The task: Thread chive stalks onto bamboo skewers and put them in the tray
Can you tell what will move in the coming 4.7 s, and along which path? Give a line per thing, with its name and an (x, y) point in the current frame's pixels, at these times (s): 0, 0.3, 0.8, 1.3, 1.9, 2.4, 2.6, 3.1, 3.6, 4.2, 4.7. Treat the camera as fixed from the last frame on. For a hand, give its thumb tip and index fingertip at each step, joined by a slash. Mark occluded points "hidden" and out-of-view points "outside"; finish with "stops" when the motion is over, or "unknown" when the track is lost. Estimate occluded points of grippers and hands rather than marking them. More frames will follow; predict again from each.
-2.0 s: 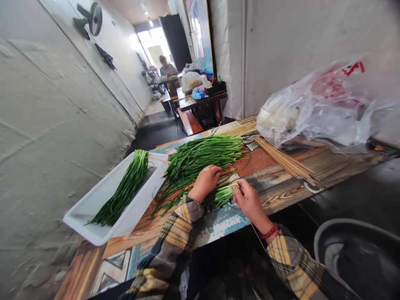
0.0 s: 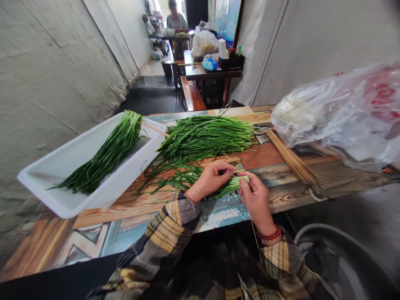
left hand: (234, 172)/(238, 173) (235, 171)/(237, 173) (234, 171)/(238, 174) (235, 173)/(238, 176) (234, 173)/(234, 177) (236, 175)/(235, 179) (236, 176)/(235, 181) (227, 173)/(231, 173) (223, 168)/(226, 171) (233, 171)/(235, 174) (233, 172)/(235, 175)

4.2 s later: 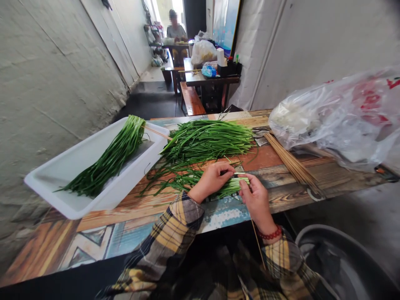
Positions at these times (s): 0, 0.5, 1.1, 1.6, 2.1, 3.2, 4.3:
left hand: (234, 173)/(236, 175) (235, 173)/(236, 177) (234, 175)/(236, 177) (235, 175)/(236, 178) (237, 178)/(238, 183) (227, 159)/(225, 162) (230, 168)/(233, 168)
right hand: (241, 181)/(239, 177) (241, 181)/(238, 177) (241, 181)/(238, 178) (242, 182)/(243, 169) (241, 182)/(240, 175) (242, 178)/(239, 172) (241, 180)/(237, 176)

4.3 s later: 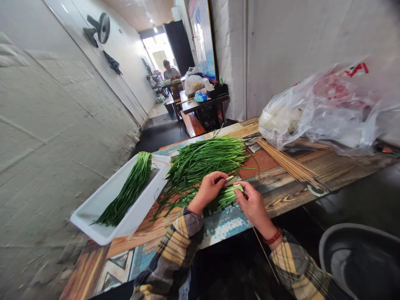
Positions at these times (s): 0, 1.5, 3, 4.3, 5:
single chive stalk: (229, 178) (234, 183) (235, 186) hidden hidden
left hand: (225, 180)/(229, 179) (230, 186)/(231, 187) (232, 188)/(236, 188) (233, 190)/(228, 198) (234, 191)/(233, 195)
right hand: (236, 189)/(234, 186) (237, 190)/(236, 187) (237, 190)/(237, 185) (237, 197)/(236, 204) (236, 185)/(234, 184)

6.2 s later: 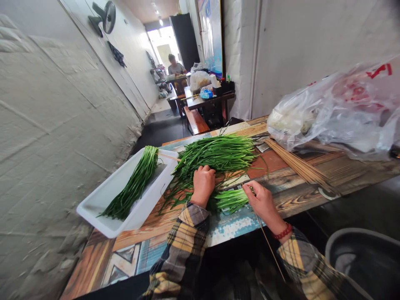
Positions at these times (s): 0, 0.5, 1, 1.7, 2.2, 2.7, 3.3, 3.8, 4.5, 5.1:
left hand: (215, 174)/(215, 175) (216, 173)/(217, 176) (235, 181)/(235, 182) (237, 180)/(238, 182) stops

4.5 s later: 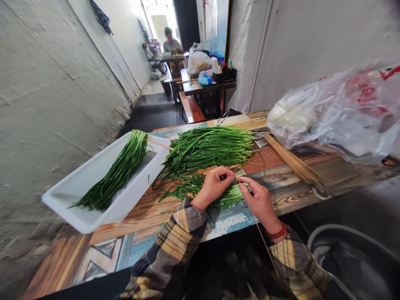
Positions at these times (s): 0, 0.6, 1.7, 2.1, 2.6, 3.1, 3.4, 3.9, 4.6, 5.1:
left hand: (234, 176)/(235, 180) (234, 177)/(235, 180) (234, 177)/(235, 181) (233, 178)/(235, 180) (236, 181)/(238, 184) (209, 162)/(214, 161) (203, 159)/(206, 159) (218, 176)/(221, 178) (208, 171)/(209, 175) (196, 155)/(195, 153)
right hand: (241, 185)/(236, 180) (241, 185)/(235, 180) (241, 184)/(237, 181) (241, 184)/(240, 173) (240, 184)/(242, 179) (240, 183)/(242, 180) (240, 185)/(240, 182) stops

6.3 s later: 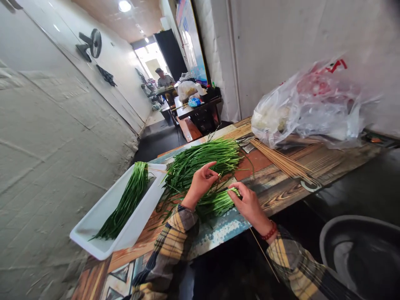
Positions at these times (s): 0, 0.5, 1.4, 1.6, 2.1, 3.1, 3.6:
single chive stalk: (217, 175) (229, 180) (228, 186) stops
left hand: (220, 177)/(218, 163) (231, 183)/(228, 173) (226, 188)/(229, 188) stops

